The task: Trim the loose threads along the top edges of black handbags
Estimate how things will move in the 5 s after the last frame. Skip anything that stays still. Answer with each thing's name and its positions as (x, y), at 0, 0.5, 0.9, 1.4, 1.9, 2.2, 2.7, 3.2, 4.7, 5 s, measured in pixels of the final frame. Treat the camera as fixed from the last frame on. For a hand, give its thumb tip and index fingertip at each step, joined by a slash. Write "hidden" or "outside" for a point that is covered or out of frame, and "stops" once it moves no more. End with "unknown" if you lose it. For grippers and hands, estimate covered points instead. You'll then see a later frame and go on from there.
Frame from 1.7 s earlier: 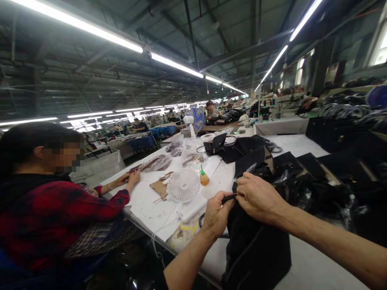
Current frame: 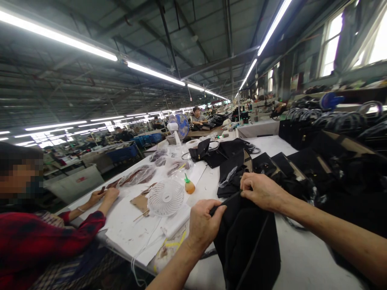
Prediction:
black handbag: (248, 243) (251, 237) (249, 235) (249, 233) (239, 229) (255, 230) (258, 230) (247, 227) (249, 218) (249, 219)
left hand: (224, 207)/(223, 207) (234, 204)/(234, 206) (243, 198)/(240, 203) (245, 195)/(239, 202) (219, 186)/(218, 191) (218, 184)/(217, 182) (220, 181)/(221, 182) (208, 187)/(213, 176) (226, 179)/(224, 181) (227, 178)/(225, 181)
right hand: (246, 192)/(250, 197) (261, 189)/(263, 193) (260, 187)/(262, 190) (255, 187)/(256, 190) (258, 183)/(255, 181) (257, 208)/(250, 189) (262, 210)/(252, 189) (270, 217)/(265, 188) (263, 185)/(263, 191) (254, 186)/(252, 184)

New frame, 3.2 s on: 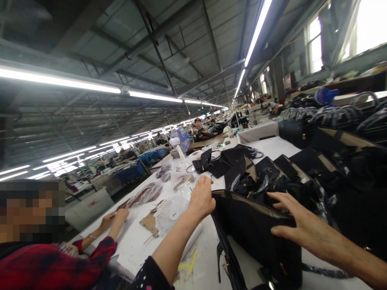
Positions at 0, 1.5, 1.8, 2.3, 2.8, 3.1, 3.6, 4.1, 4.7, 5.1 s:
black handbag: (255, 238) (256, 229) (257, 229) (258, 229) (258, 227) (258, 229) (258, 230) (258, 230) (254, 228) (259, 228)
left hand: (212, 200)/(215, 187) (228, 189)/(228, 192) (230, 188)/(229, 191) (233, 188)/(231, 190) (233, 187)/(230, 190) (228, 193)/(227, 193) (223, 191)/(223, 193) (219, 190)/(221, 192) (217, 198)/(217, 189) (225, 194)/(222, 190)
right hand: (276, 226)/(267, 196) (265, 193)/(267, 198) (257, 193)/(256, 192) (258, 190)/(263, 195) (242, 187)/(247, 189) (235, 187)/(242, 190) (237, 187)/(242, 189) (235, 188)/(242, 192) (231, 192)/(237, 193) (235, 189)/(239, 191)

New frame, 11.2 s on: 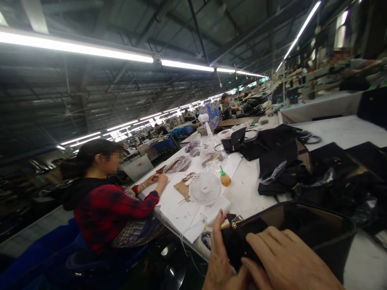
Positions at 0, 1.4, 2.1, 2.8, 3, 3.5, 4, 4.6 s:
black handbag: (289, 240) (301, 250) (298, 255) (296, 251) (296, 251) (299, 253) (296, 249) (298, 252)
left hand: (250, 258)/(219, 214) (246, 239)/(245, 221) (251, 232)/(250, 223) (252, 230)/(254, 221) (252, 232)/(257, 224) (259, 222)/(258, 229) (259, 223)/(262, 219) (262, 222)/(267, 227)

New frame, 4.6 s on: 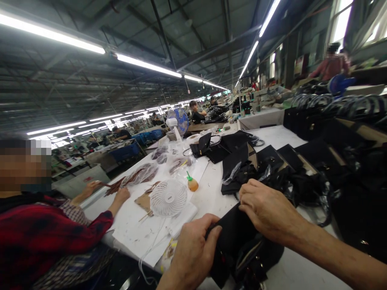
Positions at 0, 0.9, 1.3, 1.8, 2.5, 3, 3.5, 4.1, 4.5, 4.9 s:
black handbag: (247, 248) (248, 251) (249, 250) (253, 249) (253, 248) (250, 248) (253, 247) (257, 250) (264, 249) (261, 243)
left hand: (219, 227)/(223, 231) (220, 227)/(230, 229) (219, 228)/(229, 229) (218, 227)/(226, 228) (219, 225)/(226, 227) (219, 231)/(226, 234) (217, 228)/(223, 231) (217, 228)/(224, 232) (224, 230)/(227, 232) (230, 222)/(229, 224)
right hand: (242, 202)/(245, 212) (241, 210)/(237, 215) (238, 210)/(238, 215) (245, 212)/(249, 223) (240, 214)/(235, 217) (236, 211)/(232, 217) (242, 224)/(240, 229) (248, 232)/(246, 241) (264, 231)/(262, 238) (244, 237)/(254, 231)

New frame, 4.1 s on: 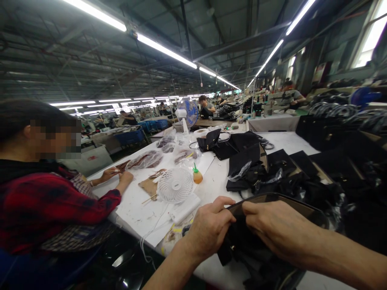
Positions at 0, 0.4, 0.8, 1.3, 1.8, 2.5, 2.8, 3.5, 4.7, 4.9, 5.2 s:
black handbag: (269, 246) (275, 245) (274, 239) (270, 230) (269, 235) (269, 241) (274, 242) (270, 242) (268, 238) stops
left hand: (228, 219)/(235, 223) (235, 222)/(239, 224) (241, 216)/(241, 217) (239, 213)/(239, 215) (240, 212)/(240, 215) (241, 210)/(238, 213) (249, 213)/(245, 216) (241, 214)/(234, 202) (240, 210)/(237, 206) (241, 209)/(239, 207) (234, 208)/(235, 209)
right hand: (259, 227)/(256, 235) (275, 229)/(272, 235) (255, 231)/(267, 227) (253, 220)/(261, 224) (254, 215)/(258, 223) (266, 215)/(266, 225) (279, 201)/(283, 211) (256, 203)/(263, 211) (241, 202)/(242, 209) (242, 199)/(247, 207) (246, 204)/(249, 210)

